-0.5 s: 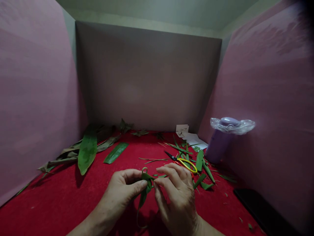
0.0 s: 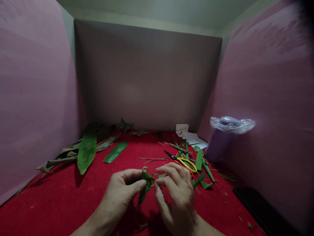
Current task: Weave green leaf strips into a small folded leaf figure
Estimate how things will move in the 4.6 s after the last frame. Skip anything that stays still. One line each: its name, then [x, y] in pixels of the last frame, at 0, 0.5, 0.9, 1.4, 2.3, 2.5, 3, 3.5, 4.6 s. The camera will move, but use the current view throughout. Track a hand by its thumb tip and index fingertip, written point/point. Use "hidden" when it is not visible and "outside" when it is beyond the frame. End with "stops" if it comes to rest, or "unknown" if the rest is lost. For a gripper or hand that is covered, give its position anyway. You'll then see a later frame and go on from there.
small woven green leaf figure: [147, 182] [146, 182] [146, 181] [147, 181] [148, 186] [150, 192] [154, 201] [152, 189] [151, 188]
left hand: [149, 182]/[149, 175] [149, 181]/[148, 180] [151, 181]/[149, 180] [149, 181]/[150, 177] [153, 187]/[151, 189] [154, 193]/[152, 197] [156, 210]/[156, 207] [151, 193]/[151, 204] [155, 190]/[155, 197]
right hand: [162, 184]/[157, 186] [162, 185]/[157, 187] [158, 181]/[157, 184] [159, 185]/[158, 192] [163, 176]/[157, 181] [163, 175]/[156, 179] [160, 181]/[155, 188] [167, 175]/[160, 173] [160, 179]/[156, 181]

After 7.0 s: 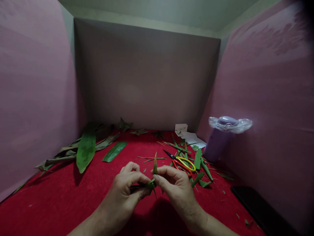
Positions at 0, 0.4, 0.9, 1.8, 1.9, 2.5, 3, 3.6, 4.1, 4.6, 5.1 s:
small woven green leaf figure: [152, 184] [152, 186] [150, 184] [148, 180] [148, 180] [148, 184] [151, 185] [150, 185] [151, 185] [143, 181] [144, 183]
left hand: [150, 186]/[153, 192] [148, 188]/[154, 190] [148, 185]/[156, 175] [147, 182]/[153, 180] [148, 182]/[154, 179] [149, 186]/[154, 190] [150, 188]/[154, 192] [150, 191]/[155, 189] [152, 192]/[151, 190] [148, 180]/[143, 177] [149, 186]/[144, 181]
right hand: [154, 176]/[153, 177] [160, 175]/[153, 174] [161, 177]/[155, 175] [159, 181]/[153, 179] [158, 182]/[152, 180] [159, 182]/[149, 180] [160, 182]/[153, 181] [159, 170]/[162, 174] [157, 168]/[163, 171] [160, 178]/[154, 169] [156, 183]/[151, 187]

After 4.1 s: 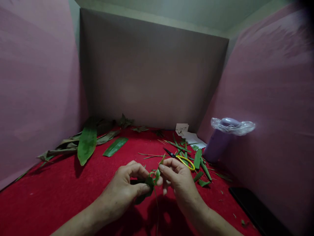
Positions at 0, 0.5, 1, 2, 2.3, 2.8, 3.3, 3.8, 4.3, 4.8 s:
small woven green leaf figure: [152, 180] [144, 176] [145, 178] [146, 177] [145, 177] [145, 176] [146, 175] [145, 174] [146, 175] [148, 177]
left hand: [152, 187]/[151, 185] [149, 175]/[144, 173] [150, 181]/[145, 176] [147, 178]/[149, 174] [148, 177]/[148, 174] [149, 176]/[148, 174] [148, 175]/[148, 175] [149, 174]/[145, 174] [148, 175]/[146, 170] [152, 179]/[150, 177]
right hand: [159, 164]/[163, 168] [161, 174]/[156, 165] [157, 178]/[152, 182] [155, 181]/[151, 187] [158, 181]/[154, 186] [159, 182]/[156, 188] [150, 177]/[153, 188] [149, 178]/[155, 184] [152, 179]/[153, 184] [155, 184]/[155, 188]

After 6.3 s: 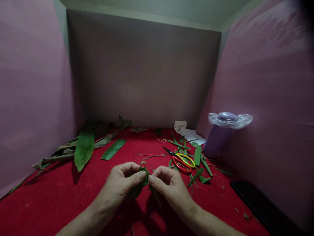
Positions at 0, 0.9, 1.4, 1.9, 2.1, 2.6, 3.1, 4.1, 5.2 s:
left hand: [148, 172]/[142, 176] [150, 174]/[146, 178] [148, 173]/[148, 173] [149, 174]/[147, 182] [150, 174]/[148, 180] [148, 173]/[147, 179] [148, 176]/[150, 173] [147, 172]/[146, 177] [149, 174]/[149, 181]
right hand: [149, 176]/[154, 184] [152, 177]/[153, 186] [153, 183]/[156, 186] [153, 185]/[156, 186] [154, 185]/[156, 187] [153, 184]/[155, 187] [152, 183]/[155, 187] [146, 183]/[150, 187] [149, 183]/[152, 186]

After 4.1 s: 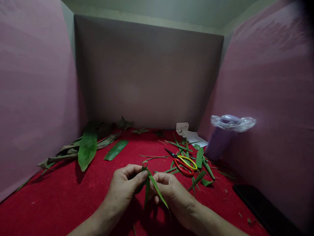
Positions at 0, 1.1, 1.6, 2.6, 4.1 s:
small woven green leaf figure: [147, 176] [149, 176] [149, 177] [134, 177] [124, 162]
left hand: [150, 173]/[148, 178] [152, 175]/[152, 182] [152, 175]/[150, 180] [138, 169]/[140, 170] [130, 165]/[128, 157]
right hand: [149, 184]/[152, 189] [152, 185]/[155, 188] [152, 187]/[155, 188] [153, 204]/[151, 208] [134, 173]/[128, 159]

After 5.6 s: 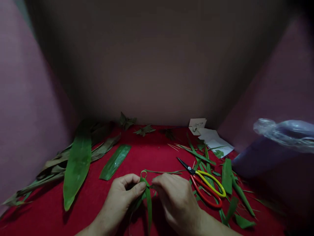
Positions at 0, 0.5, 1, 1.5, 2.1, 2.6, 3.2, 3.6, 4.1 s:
small woven green leaf figure: [145, 188] [147, 191] [148, 198] [146, 193] [144, 185] [145, 186] [147, 188] stops
left hand: [148, 181]/[141, 191] [150, 190]/[150, 193] [154, 201]/[149, 213] [153, 195]/[150, 206] [147, 182]/[146, 184] [148, 185]/[141, 186] [149, 186]/[143, 191] [146, 185]/[140, 193] [149, 188]/[144, 194]
right hand: [159, 187]/[153, 190] [155, 187]/[154, 195] [155, 188]/[153, 195] [156, 185]/[157, 193] [161, 181]/[159, 187] [154, 191]/[155, 188] [156, 200]/[151, 194] [161, 190]/[157, 192] [159, 199]/[153, 199]

